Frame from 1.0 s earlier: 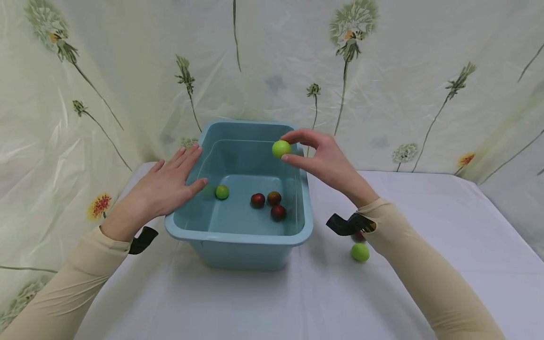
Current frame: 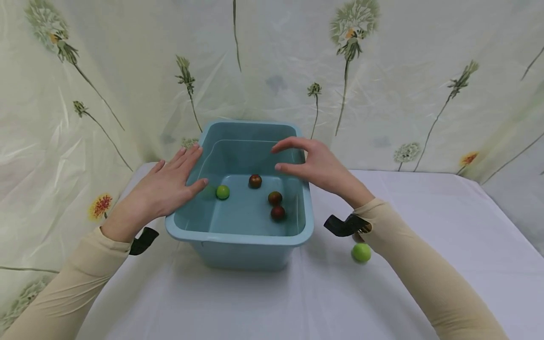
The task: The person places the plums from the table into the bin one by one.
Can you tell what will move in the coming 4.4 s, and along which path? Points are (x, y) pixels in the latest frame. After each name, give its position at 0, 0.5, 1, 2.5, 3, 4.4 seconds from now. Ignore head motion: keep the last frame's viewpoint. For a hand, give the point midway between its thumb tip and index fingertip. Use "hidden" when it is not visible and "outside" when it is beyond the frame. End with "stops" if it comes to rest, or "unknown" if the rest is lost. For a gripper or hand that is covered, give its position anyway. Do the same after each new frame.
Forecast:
dark red plum: (359, 237) (359, 237) (359, 237) (359, 237) (363, 231) (340, 183)
right hand: (285, 160) (311, 161) (334, 173) (369, 227) (369, 230) (349, 182)

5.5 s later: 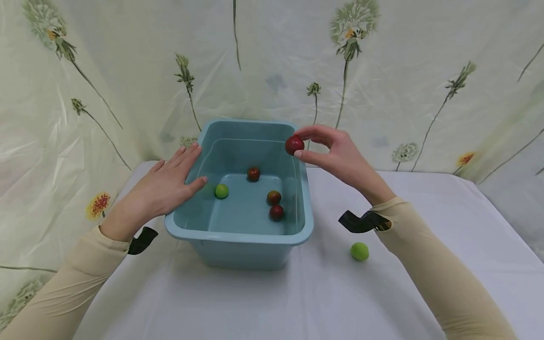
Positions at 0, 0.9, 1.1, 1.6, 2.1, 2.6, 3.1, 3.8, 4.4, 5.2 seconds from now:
dark red plum: (294, 145) (256, 152) (251, 154) (214, 226) stops
right hand: (306, 146) (266, 152) (262, 154) (274, 151) (299, 153) (327, 162) (350, 178) (365, 212) (369, 236) (367, 248)

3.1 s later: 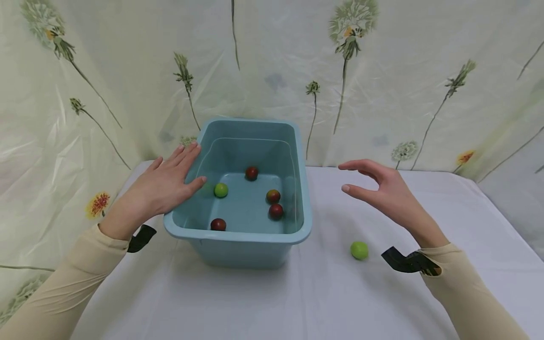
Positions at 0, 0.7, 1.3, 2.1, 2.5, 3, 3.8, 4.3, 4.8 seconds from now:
green plum: (360, 250) (360, 250) (360, 250) (358, 249) (358, 243) (353, 228) (343, 186) (331, 164) (309, 149)
right hand: (349, 177) (364, 211) (368, 235) (366, 247) (365, 239) (361, 224) (351, 185) (339, 165) (319, 151)

